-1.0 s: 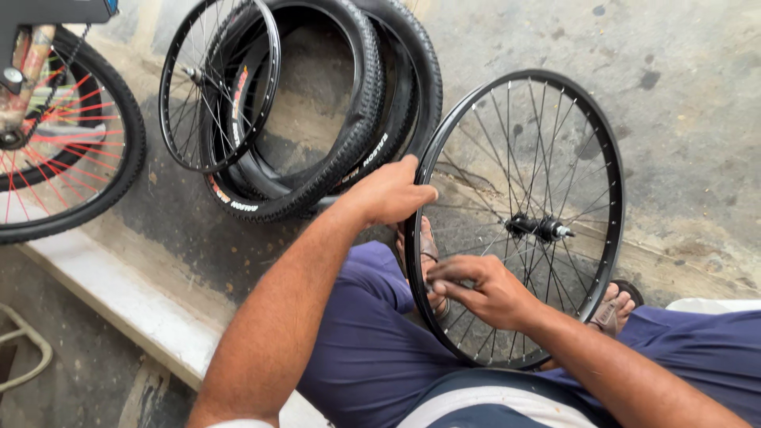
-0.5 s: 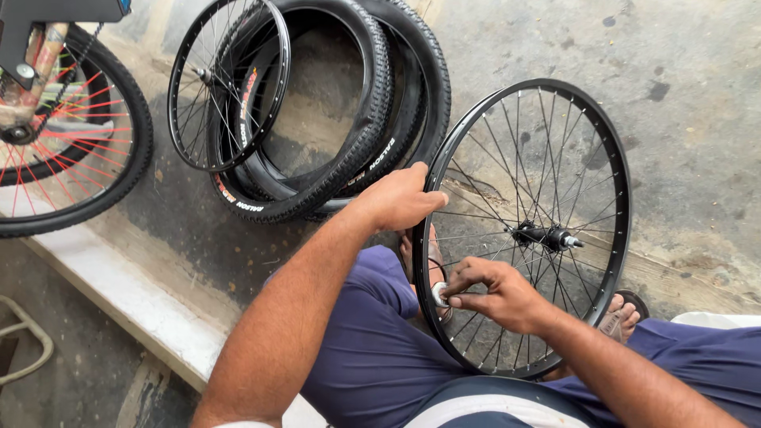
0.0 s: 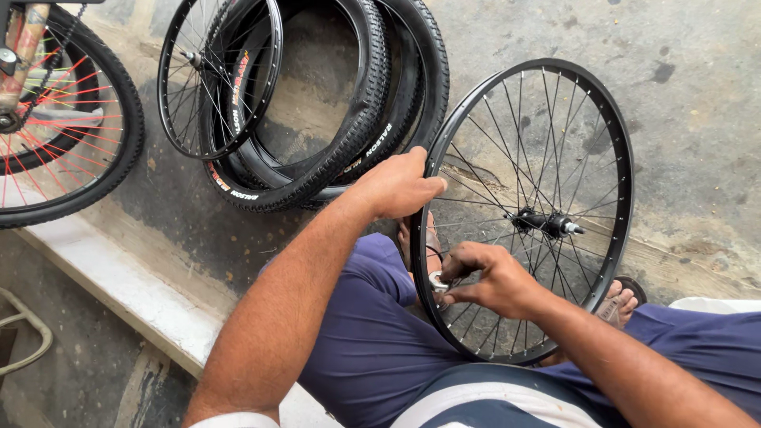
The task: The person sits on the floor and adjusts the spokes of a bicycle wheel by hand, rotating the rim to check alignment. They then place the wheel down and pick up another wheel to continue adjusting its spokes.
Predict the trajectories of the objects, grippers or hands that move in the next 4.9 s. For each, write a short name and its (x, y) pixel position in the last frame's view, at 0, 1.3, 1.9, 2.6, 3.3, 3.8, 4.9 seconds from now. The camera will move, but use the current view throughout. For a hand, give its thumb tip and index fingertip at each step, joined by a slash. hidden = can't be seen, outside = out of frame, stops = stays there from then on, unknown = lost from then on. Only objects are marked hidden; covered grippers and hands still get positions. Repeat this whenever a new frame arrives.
small round metal spoke wrench: (439, 281) (444, 285) (441, 280) (443, 284) (460, 260) (436, 268) (441, 263)
left hand: (440, 184)/(417, 172) (443, 183)/(418, 172) (441, 184)/(417, 170) (445, 182)/(422, 170) (438, 184)/(416, 170) (447, 162)/(420, 170) (450, 162)/(421, 170)
right hand: (448, 299)/(447, 280) (438, 295)/(438, 267) (436, 302)/(429, 264) (440, 298)/(432, 265) (466, 282)/(465, 264) (439, 279)/(437, 256) (441, 288)/(430, 257)

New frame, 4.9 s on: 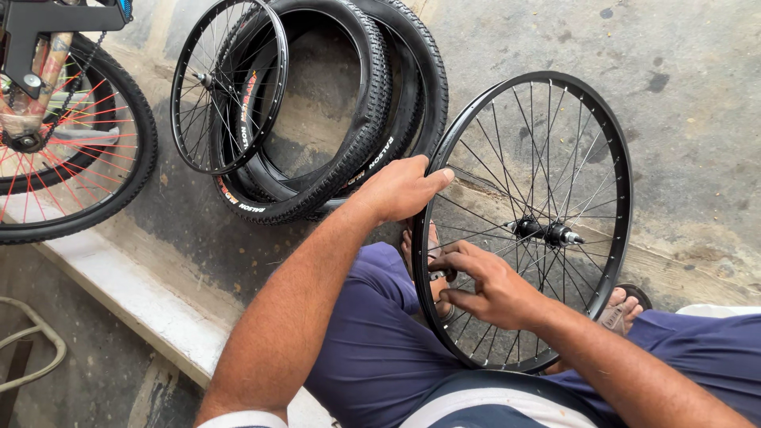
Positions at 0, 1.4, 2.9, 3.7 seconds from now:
left hand: (449, 173)/(422, 181) (445, 191)/(424, 177) (460, 154)/(442, 135) (447, 198)/(428, 185)
right hand: (443, 295)/(431, 265) (442, 297)/(431, 266) (445, 289)/(436, 272) (444, 274)/(439, 266)

